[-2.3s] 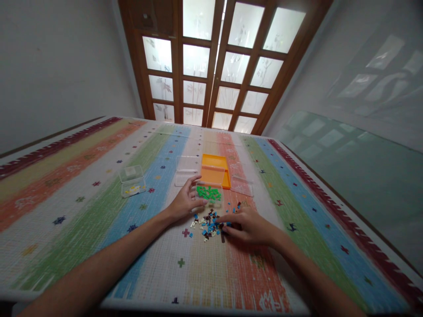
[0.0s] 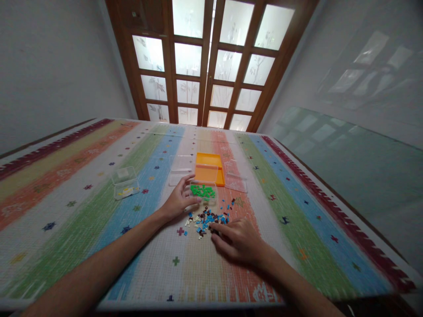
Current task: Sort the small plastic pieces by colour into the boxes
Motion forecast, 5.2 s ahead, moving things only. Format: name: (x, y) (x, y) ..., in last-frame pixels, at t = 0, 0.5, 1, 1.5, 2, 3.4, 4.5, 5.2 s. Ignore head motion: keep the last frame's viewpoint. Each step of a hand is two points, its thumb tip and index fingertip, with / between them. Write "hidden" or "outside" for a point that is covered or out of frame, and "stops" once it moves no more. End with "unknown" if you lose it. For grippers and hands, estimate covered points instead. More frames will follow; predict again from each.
clear plastic box with green pieces: (204, 190) (203, 190) (203, 190) (202, 191) (203, 190) (203, 189) (174, 183) (150, 177)
left hand: (202, 200)/(196, 176) (202, 200)/(196, 177) (202, 200)/(196, 176) (202, 200)/(196, 177) (202, 200)/(196, 176) (202, 200)/(196, 176) (171, 190)/(162, 173) (152, 185)/(144, 176)
right hand: (215, 236)/(209, 231) (208, 235)/(203, 220) (204, 237)/(200, 218) (212, 232)/(210, 215) (231, 227)/(227, 215) (221, 232)/(218, 214) (222, 229)/(219, 209) (223, 227)/(219, 210)

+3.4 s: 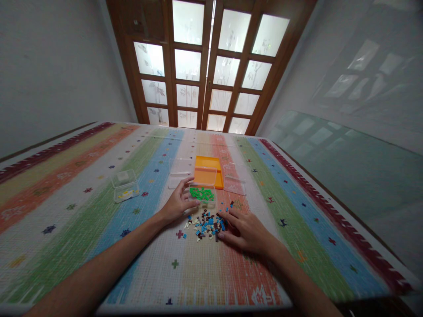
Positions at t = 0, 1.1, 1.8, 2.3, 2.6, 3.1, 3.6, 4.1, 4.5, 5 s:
clear plastic box with green pieces: (202, 192) (174, 186) (151, 180) (152, 179) stops
left hand: (202, 203)/(195, 179) (171, 193)/(162, 176) (152, 188)/(144, 179) (151, 190)/(147, 184) (150, 190)/(146, 187) (148, 192)/(146, 186) (161, 192)/(164, 184) (174, 189)/(176, 189) stops
right hand: (220, 235)/(217, 217) (221, 232)/(218, 212) (222, 230)/(218, 213) (221, 229)/(219, 213) (222, 229)/(218, 213) (222, 229)/(218, 212) (224, 227)/(223, 204) (246, 205)/(235, 199) stops

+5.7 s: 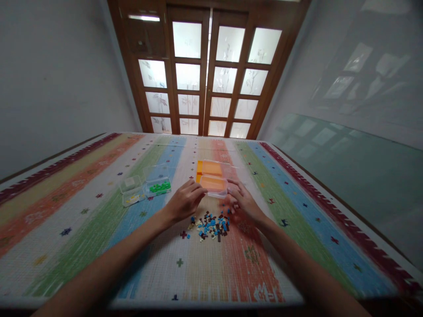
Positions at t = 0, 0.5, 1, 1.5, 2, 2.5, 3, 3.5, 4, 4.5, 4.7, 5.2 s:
clear hinged plastic box: (213, 181) (214, 184) (209, 188) (205, 193) (206, 193) (208, 192) (206, 193) stops
left hand: (204, 195)/(208, 195) (204, 196)/(202, 180) (201, 199)/(195, 175) (199, 201)/(194, 176) (200, 202)/(197, 176) (202, 203)/(198, 177) (201, 204)/(196, 177) (201, 206)/(197, 177) (201, 206)/(199, 178) (202, 206)/(203, 183) stops
right hand: (227, 189)/(226, 182) (226, 190)/(225, 184) (227, 191)/(223, 192) (227, 223)/(224, 224) (228, 223)/(226, 224) (227, 222)/(226, 224) (225, 222)/(224, 224) (220, 197)/(218, 199) (217, 194)/(212, 193) (214, 191)/(211, 191) (208, 199)/(206, 199) (200, 223)/(190, 218)

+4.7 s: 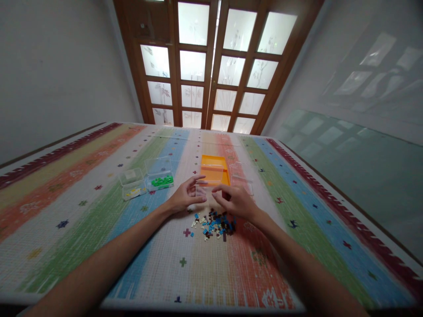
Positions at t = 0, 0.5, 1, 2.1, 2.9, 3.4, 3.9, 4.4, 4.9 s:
right hand: (214, 196)/(211, 196) (204, 220)/(194, 215) (203, 223)/(196, 226) (196, 225)/(197, 227) (194, 226)/(198, 231) (194, 228)/(196, 230) (191, 229)/(195, 225) (200, 213)/(200, 210) (218, 196)/(216, 194)

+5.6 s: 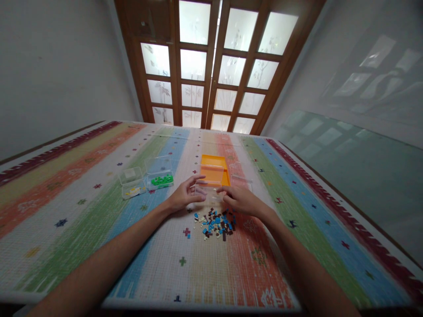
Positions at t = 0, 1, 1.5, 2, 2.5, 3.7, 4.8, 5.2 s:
right hand: (224, 195)/(215, 194) (222, 201)/(214, 196) (216, 206)/(211, 197) (211, 207)/(214, 198) (212, 207)/(208, 195) (200, 219)/(201, 217) (216, 189)/(218, 195) (205, 219)/(202, 221)

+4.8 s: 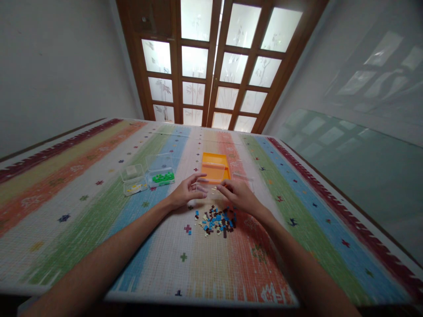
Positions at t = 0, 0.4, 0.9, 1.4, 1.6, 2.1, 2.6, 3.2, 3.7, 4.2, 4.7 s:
right hand: (217, 186)/(219, 193) (206, 216)/(203, 218) (200, 220)/(198, 221) (221, 191)/(218, 193) (220, 193)/(216, 194) (209, 221)/(204, 222) (206, 217)/(203, 217) (210, 188)/(206, 188) (212, 210)/(207, 213) (210, 215)/(208, 220) (211, 190)/(208, 191)

